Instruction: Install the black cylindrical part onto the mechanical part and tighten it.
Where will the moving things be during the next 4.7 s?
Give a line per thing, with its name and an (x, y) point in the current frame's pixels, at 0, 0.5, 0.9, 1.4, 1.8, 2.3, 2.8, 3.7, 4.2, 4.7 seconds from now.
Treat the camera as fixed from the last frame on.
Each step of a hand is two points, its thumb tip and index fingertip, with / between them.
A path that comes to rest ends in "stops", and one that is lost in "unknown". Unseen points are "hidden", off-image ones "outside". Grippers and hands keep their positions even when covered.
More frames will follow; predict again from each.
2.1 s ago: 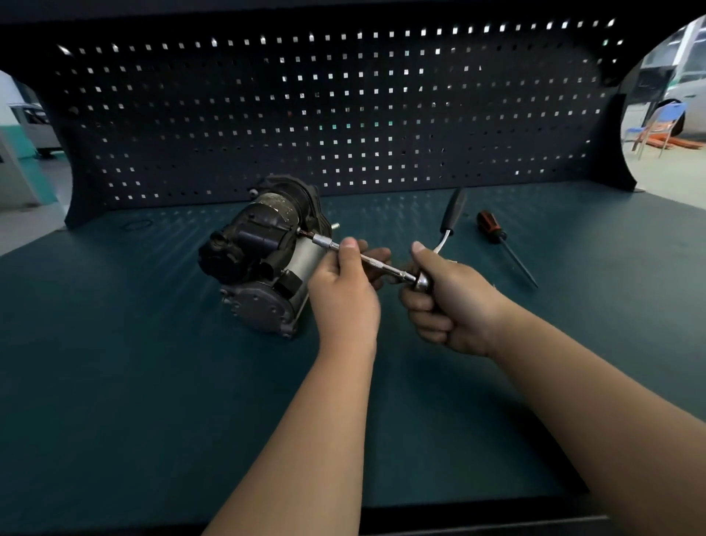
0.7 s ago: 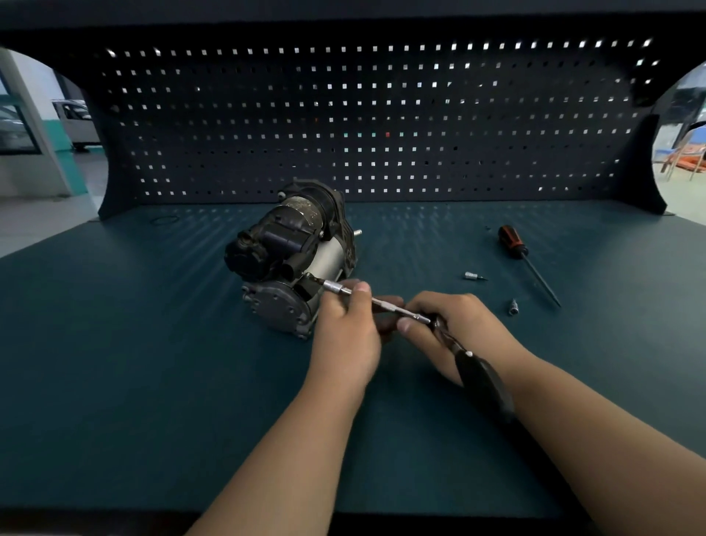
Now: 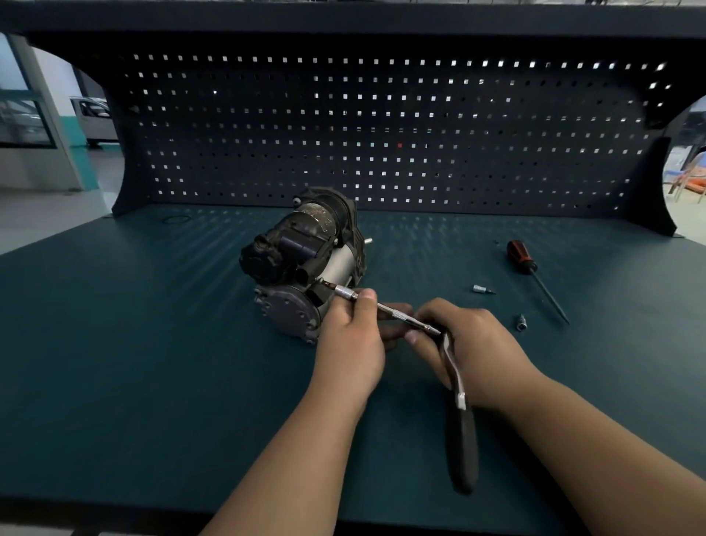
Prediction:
ratchet wrench with black handle: (460, 400) (462, 298) (463, 351) (458, 296) (458, 361) (460, 298) (459, 337) (498, 316) (491, 318) (493, 326)
chrome extension bar: (381, 307) (381, 305) (379, 307) (373, 310) (369, 316) (369, 315) (363, 316) (385, 302) (384, 317) (384, 315)
left hand: (366, 289)/(379, 296) (384, 303)/(399, 308) (378, 302)/(395, 312) (361, 295)/(382, 309) (358, 297)/(374, 312) (350, 295)/(371, 305) (350, 289)/(361, 309) (332, 296)/(286, 228) stops
right hand: (407, 335)/(415, 334) (430, 286)/(414, 328) (408, 327)/(417, 307) (420, 310)/(414, 338) (411, 361)/(410, 326) (424, 326)/(421, 343) (407, 350)/(416, 333) (435, 336)/(441, 330) (438, 344)/(444, 342) (438, 344)/(446, 336)

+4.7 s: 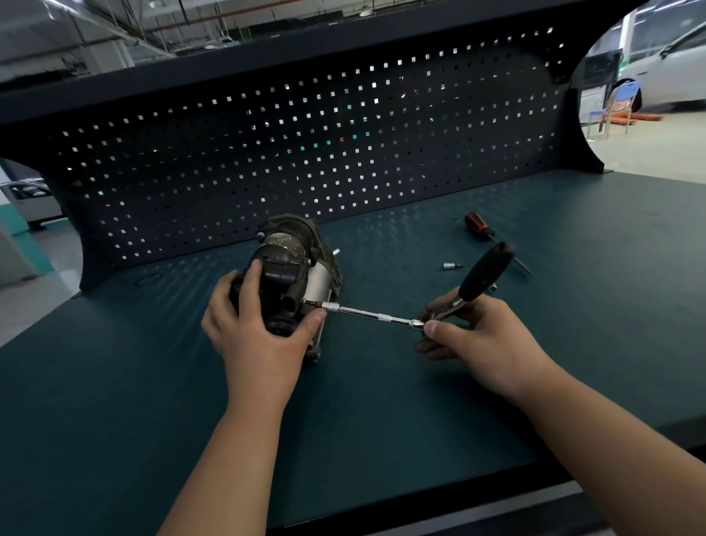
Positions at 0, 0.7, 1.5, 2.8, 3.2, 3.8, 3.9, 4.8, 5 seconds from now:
ratchet wrench with black handle: (463, 296) (419, 290) (459, 307) (447, 268) (423, 281) (449, 267) (420, 303) (460, 286) (420, 300)
left hand: (320, 310)/(257, 260) (329, 313)/(287, 270) (327, 313)/(313, 278) (327, 319)/(278, 269) stops
right hand: (422, 325)/(427, 316) (417, 286)/(419, 322) (418, 321)/(413, 300) (413, 304)/(417, 316) (411, 299)/(413, 317) (416, 305)/(421, 318) (419, 289)/(418, 319) (418, 316)/(417, 308) (419, 288)/(416, 320)

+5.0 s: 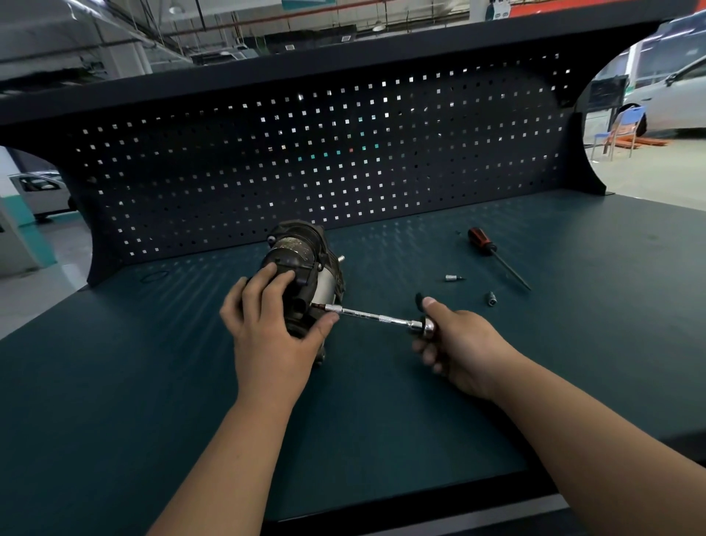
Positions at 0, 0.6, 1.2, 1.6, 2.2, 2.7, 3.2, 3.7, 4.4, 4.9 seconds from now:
ratchet wrench with black handle: (422, 308) (455, 328) (421, 301) (458, 305) (420, 312) (454, 332) (425, 314) (457, 324) (448, 287) (455, 298)
right hand: (421, 298)/(418, 328) (417, 334)/(409, 308) (416, 295)/(419, 333) (415, 324)/(407, 306) (415, 302)/(409, 334) (414, 349)/(406, 327) (411, 309)/(407, 344) (411, 340)/(408, 315) (409, 322)/(403, 328) (412, 325)/(413, 331)

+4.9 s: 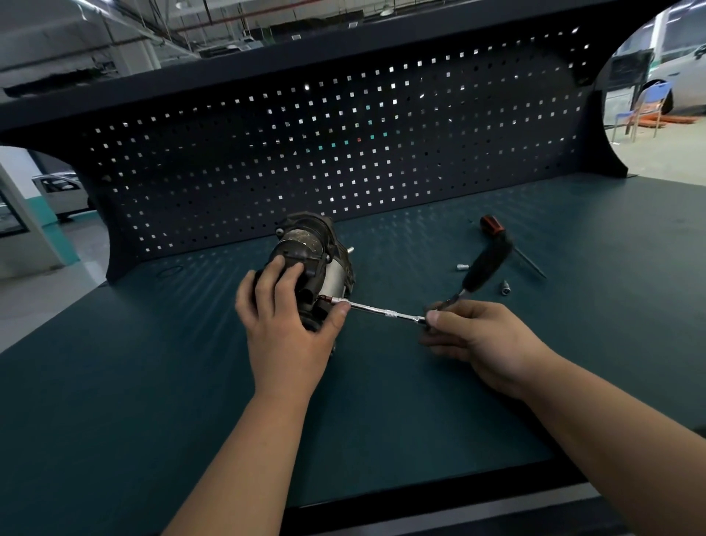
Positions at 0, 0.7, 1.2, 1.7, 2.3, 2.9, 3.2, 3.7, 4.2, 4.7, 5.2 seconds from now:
air compressor assembly with black cylinder: (307, 276) (307, 275) (308, 276) (311, 273) (314, 263) stops
ratchet wrench with black handle: (467, 287) (465, 277) (466, 277) (500, 290) (481, 247) (478, 252) (477, 252) (475, 258) (473, 291) (476, 263) (471, 226)
chrome extension bar: (376, 309) (377, 313) (378, 311) (397, 294) (391, 273) (385, 274) (383, 271) (385, 271) (383, 277) (385, 266) (385, 262)
left hand: (342, 303)/(295, 268) (342, 303)/(295, 267) (342, 302)/(295, 266) (350, 295)/(298, 257) (355, 260)/(298, 219) (356, 266)/(310, 234) (352, 263)/(311, 245) (350, 267)/(313, 249) (345, 274)/(314, 252) (346, 272)/(313, 249) (342, 276)/(310, 250)
right hand: (422, 315)/(424, 321) (422, 315)/(415, 321) (425, 311)/(424, 326) (444, 307)/(440, 290) (431, 271)/(429, 265) (427, 276)/(427, 273) (425, 276)/(426, 273) (428, 274)/(430, 269) (423, 298)/(419, 292) (433, 280)/(433, 270) (431, 262)/(425, 261)

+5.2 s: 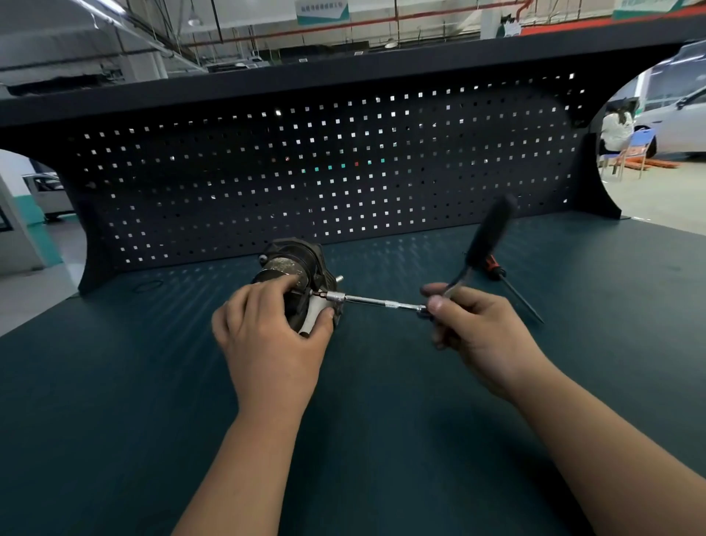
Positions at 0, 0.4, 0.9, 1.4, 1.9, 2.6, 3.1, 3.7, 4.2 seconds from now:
air compressor assembly with black cylinder: (293, 298) (294, 299) (284, 318) stops
ratchet wrench with black handle: (468, 267) (470, 287) (501, 362) (500, 400) (481, 381) (533, 311) (535, 290) (529, 299) (533, 317)
chrome extension bar: (374, 301) (374, 304) (440, 362) (395, 382) (415, 389) (479, 325) (506, 298) (505, 301) (516, 308)
small chrome bit socket: (463, 305) (463, 305) (463, 305) (463, 305) (463, 305) (467, 307) (498, 334) (496, 323) hidden
short chrome bit socket: (499, 328) (499, 328) (499, 328) (499, 328) (499, 328) (499, 328) (499, 328) (490, 315) hidden
left hand: (326, 312)/(293, 282) (326, 311)/(294, 282) (452, 364)/(418, 379) (402, 377)/(371, 400) (429, 384)/(410, 374) (460, 323)/(478, 302) (478, 310)/(465, 285) (511, 318)/(484, 308) (494, 292)/(480, 308)
right hand: (424, 304)/(418, 302) (426, 309)/(421, 321) (471, 312)/(492, 370) (433, 360)/(454, 400) (430, 397)/(464, 399) (508, 313)/(530, 313) (523, 306)/(501, 287) (539, 288)/(531, 295) (546, 305)/(535, 311)

